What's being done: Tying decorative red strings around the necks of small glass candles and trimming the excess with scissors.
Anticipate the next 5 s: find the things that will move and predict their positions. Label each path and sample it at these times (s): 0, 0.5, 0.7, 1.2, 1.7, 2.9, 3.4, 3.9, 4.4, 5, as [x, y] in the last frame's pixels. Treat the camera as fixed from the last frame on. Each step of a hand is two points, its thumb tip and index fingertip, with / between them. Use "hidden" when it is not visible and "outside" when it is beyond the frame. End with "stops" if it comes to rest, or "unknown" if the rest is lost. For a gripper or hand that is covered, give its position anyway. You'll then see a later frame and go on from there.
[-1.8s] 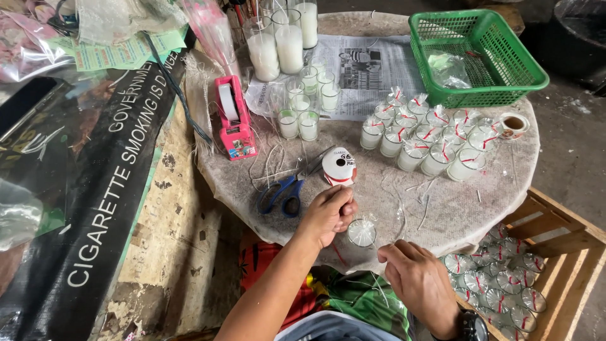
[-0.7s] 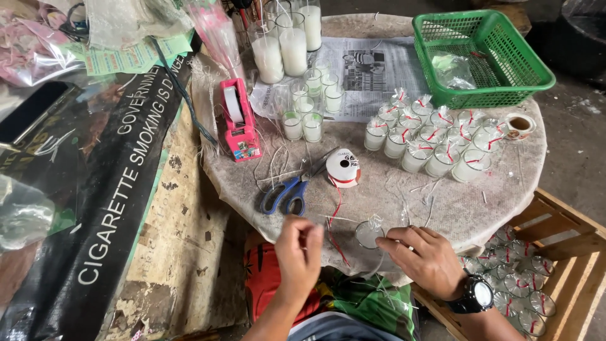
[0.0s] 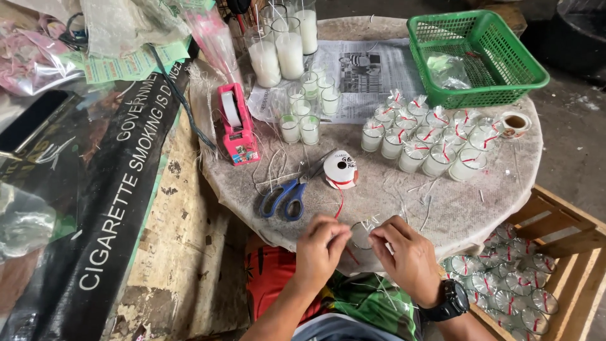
blue-handled scissors: [294, 189] [294, 189] [294, 189] [294, 189] [294, 189] [297, 186] [300, 185] [309, 219] [311, 221] [293, 231]
white string: [360, 227] [372, 228] [373, 231] [370, 232] [369, 234] hidden hidden hidden hidden hidden
left hand: [350, 232]/[344, 232] [362, 231]/[365, 237] [373, 228]/[366, 226] [367, 234]/[363, 229] [368, 227]/[366, 230] [291, 193]/[287, 189] [284, 196]/[294, 180] [285, 221]/[289, 207] [318, 233]/[313, 199] [278, 256]/[276, 219]
right hand: [372, 238]/[373, 238] [375, 239]/[374, 238] [374, 238]/[375, 238] [380, 236]/[377, 236] [364, 240]/[376, 236] [398, 256]/[399, 243] [368, 247]/[367, 236] [373, 245]/[369, 237] [365, 246]/[366, 239] [372, 244]/[371, 236]

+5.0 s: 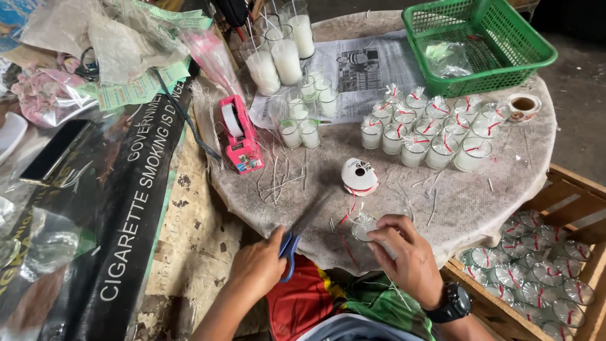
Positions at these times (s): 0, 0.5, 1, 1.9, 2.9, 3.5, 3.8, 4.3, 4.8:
blue-handled scissors: [295, 235] [287, 268] [288, 280] [349, 291] [305, 226] [284, 207] stops
left hand: [284, 260]/[280, 225] [292, 299]/[290, 279] [308, 302]/[301, 271] [332, 312]/[364, 305] [307, 252]/[300, 229] [336, 250]/[336, 242] [341, 259]/[338, 251] [340, 217]/[336, 217] [353, 212]/[353, 208]
right hand: [372, 244]/[371, 236] [376, 233]/[378, 213] [353, 241]/[354, 238] [391, 240]/[389, 238] [390, 247]/[396, 214] [357, 245]/[364, 227] [355, 247]/[363, 216] [369, 221]/[369, 193] [372, 212]/[381, 211]

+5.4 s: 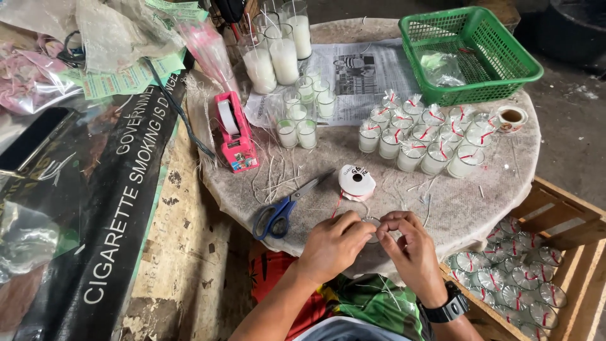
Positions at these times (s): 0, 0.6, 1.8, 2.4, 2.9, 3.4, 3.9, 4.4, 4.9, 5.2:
left hand: [369, 232]/[370, 232] [371, 230]/[369, 230] [364, 212]/[362, 215] [366, 212]/[365, 210] [365, 209]/[360, 215] [360, 213]/[351, 215] [353, 223]/[349, 224] [360, 227]/[345, 231] [368, 235]/[353, 245] [366, 239]/[354, 236]
right hand: [380, 233]/[378, 236] [377, 234]/[366, 206] [373, 219]/[370, 216] [379, 221]/[376, 216] [380, 217]/[374, 214] [376, 219]/[377, 219] [384, 208]/[379, 200] [371, 213]/[360, 204] [368, 201]/[357, 199] [366, 203]/[355, 198]

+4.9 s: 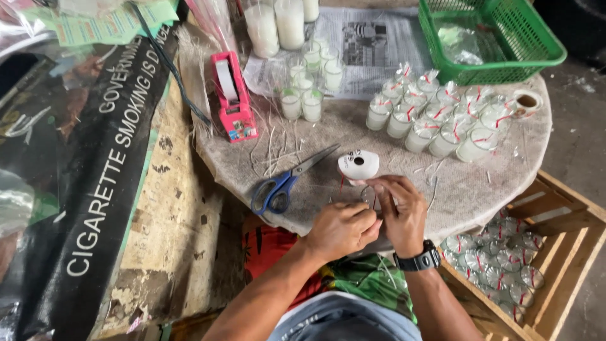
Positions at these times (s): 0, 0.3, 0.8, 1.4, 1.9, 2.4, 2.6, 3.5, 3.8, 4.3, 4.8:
blue-handled scissors: [288, 179] [288, 179] [296, 175] [315, 242] [346, 280] [353, 274] [356, 264] [343, 235] [310, 223] [317, 211] [322, 210]
small wrapped glass candle: [371, 199] [371, 199] [378, 199] [388, 205] [388, 205] [388, 205] [388, 205] [388, 205] [383, 205] [380, 204] [380, 209]
left hand: [378, 218]/[361, 228] [379, 223]/[364, 219] [268, 196]/[280, 173] [317, 278]/[326, 254] [337, 317]/[342, 296] [342, 311]/[349, 297] [348, 294]/[357, 280] [346, 274]/[351, 232] [313, 258]/[305, 205] [309, 237]/[303, 192] [300, 228]/[302, 202]
right hand: [378, 183]/[367, 181] [378, 185]/[366, 179] [368, 215]/[390, 185] [382, 218]/[395, 196] [394, 221]/[393, 219] [398, 223]/[396, 222] [397, 224]/[395, 224] [414, 210]/[407, 193] [369, 209]/[372, 185] [371, 207]/[361, 198] [368, 202]/[362, 201]

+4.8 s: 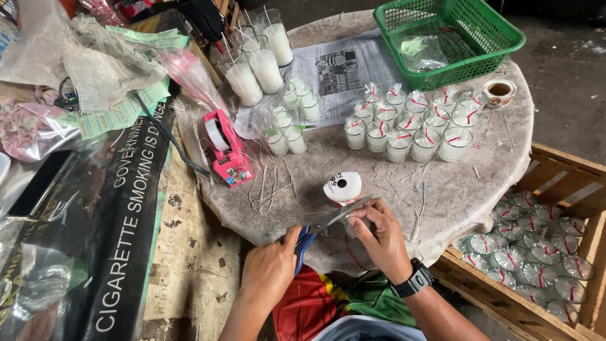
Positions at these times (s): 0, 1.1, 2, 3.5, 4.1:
blue-handled scissors: [312, 234] [280, 226] [279, 213] [283, 223] [283, 223]
small wrapped glass candle: [358, 224] [356, 159] hidden [350, 152] [350, 152]
small wrapped glass candle: [294, 140] [294, 140] [294, 140] [373, 231] [372, 233]
white string: hidden hidden hidden [255, 167] [261, 187]
left hand: [296, 255]/[295, 230] [300, 249]/[282, 219] [294, 234]/[293, 217] [250, 159]/[250, 163] [249, 175]/[249, 181]
right hand: [351, 219]/[347, 219] [361, 162]/[357, 146] [293, 128]/[296, 130] [389, 228]/[388, 225] [385, 230]/[376, 200]

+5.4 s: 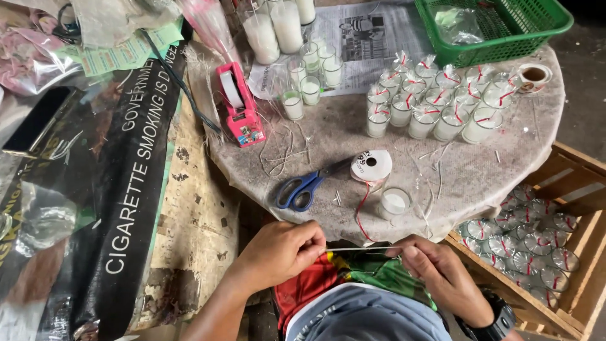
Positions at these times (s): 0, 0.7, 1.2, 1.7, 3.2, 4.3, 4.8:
white string: [360, 249] [365, 231] [320, 211] [338, 220] [349, 214] [350, 227] [342, 219]
left hand: [320, 247]/[317, 248] [319, 221]/[342, 233] [341, 168]/[370, 175] [386, 212]/[388, 184] [387, 201]/[385, 202] [387, 203]/[384, 206] [386, 205]/[379, 197]
right hand: [408, 248]/[386, 259] [440, 228]/[431, 228] [394, 219]/[406, 178] [400, 216]/[397, 182] [401, 210]/[393, 186] [396, 208]/[395, 204] [396, 207]/[388, 195]

